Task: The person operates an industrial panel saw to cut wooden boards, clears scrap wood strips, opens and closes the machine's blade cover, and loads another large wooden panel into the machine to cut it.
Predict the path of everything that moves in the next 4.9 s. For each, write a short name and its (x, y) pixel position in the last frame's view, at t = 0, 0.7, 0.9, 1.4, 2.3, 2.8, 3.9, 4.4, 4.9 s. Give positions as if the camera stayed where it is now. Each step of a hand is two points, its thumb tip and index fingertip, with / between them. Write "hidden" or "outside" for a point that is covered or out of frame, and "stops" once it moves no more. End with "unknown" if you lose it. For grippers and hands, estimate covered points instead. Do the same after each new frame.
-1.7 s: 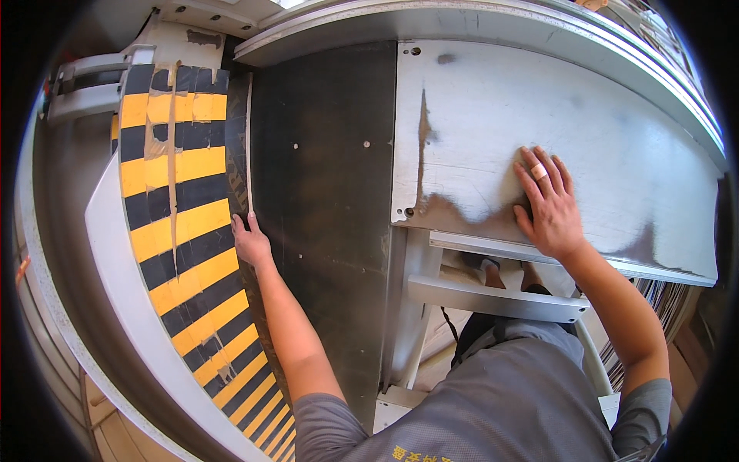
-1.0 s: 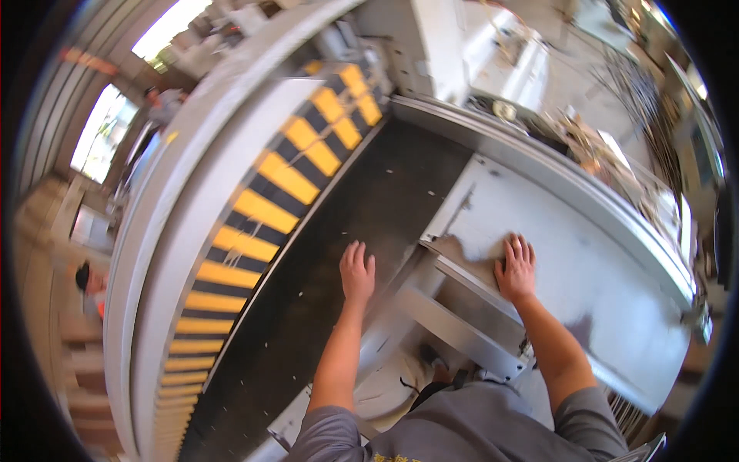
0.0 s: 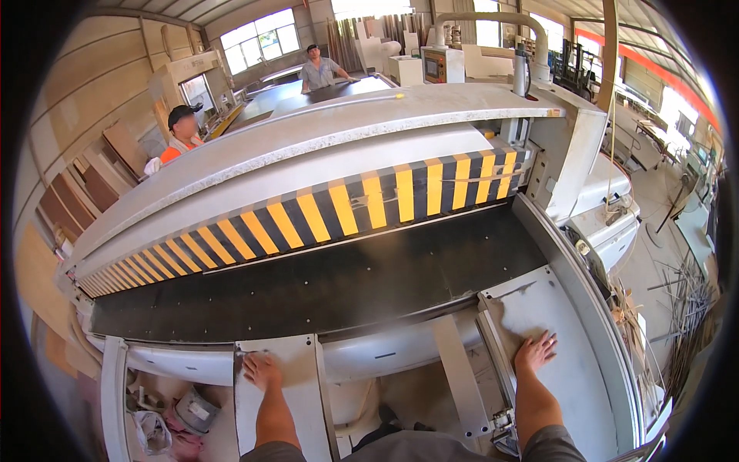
left hand: (268, 356)/(251, 353) (267, 354)/(250, 355) (266, 357)/(249, 357) (264, 356)/(248, 357) (262, 359)/(245, 358) (259, 359)/(243, 358) (241, 348)/(224, 348) stops

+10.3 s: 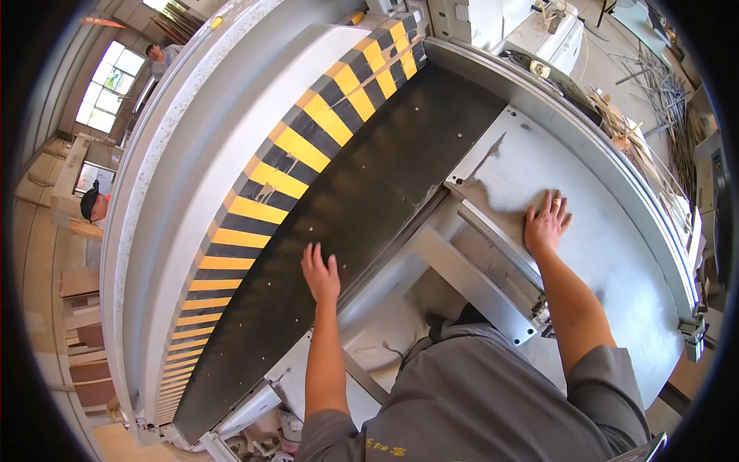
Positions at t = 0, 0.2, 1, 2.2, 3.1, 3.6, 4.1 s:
long thin scrap wood strip: hidden hidden (370, 183) (468, 136) hidden hidden hidden
left hand: (331, 257)/(317, 245) (343, 221)/(332, 208) (347, 216)/(330, 206) unknown
right hand: (535, 207)/(552, 190) (533, 209)/(550, 192) (534, 211)/(551, 193) (519, 259)/(514, 254) (584, 222)/(601, 208) (563, 204)/(580, 195) (568, 202)/(584, 193)

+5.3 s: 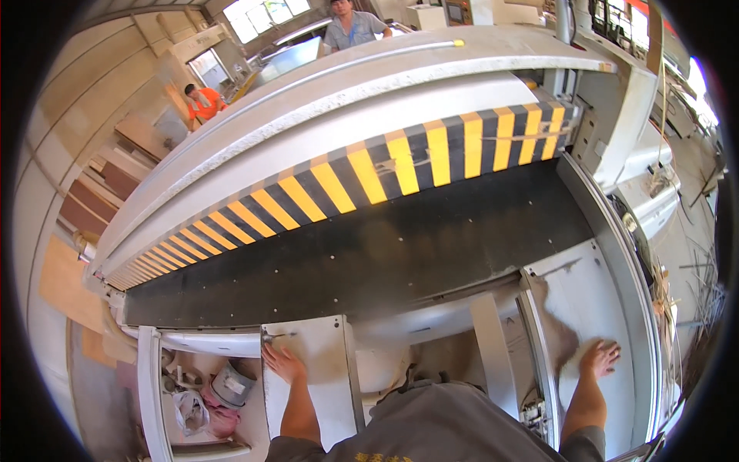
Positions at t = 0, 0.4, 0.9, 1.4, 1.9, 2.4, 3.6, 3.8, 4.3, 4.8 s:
black plywood panel with TRX print: hidden (290, 253) (276, 280) (300, 287) (300, 291) (316, 297) (401, 259) (414, 237) (428, 214) (406, 206)
left hand: (282, 345)/(266, 342) (335, 280)/(321, 264) (285, 318)/(267, 314) (238, 383)/(224, 377) (226, 383)/(211, 381) (236, 387)/(218, 386) (395, 364)/(387, 333) (396, 350)/(389, 318) (383, 289)/(380, 261) (373, 242)/(371, 218)
right hand: (602, 341)/(617, 342) (601, 339)/(616, 340) (610, 341)/(624, 344) (466, 344)/(464, 341) (396, 323)/(396, 326) (410, 373)/(409, 364) (519, 299)/(539, 281) (555, 305)/(576, 298) (551, 307)/(572, 299) unknown

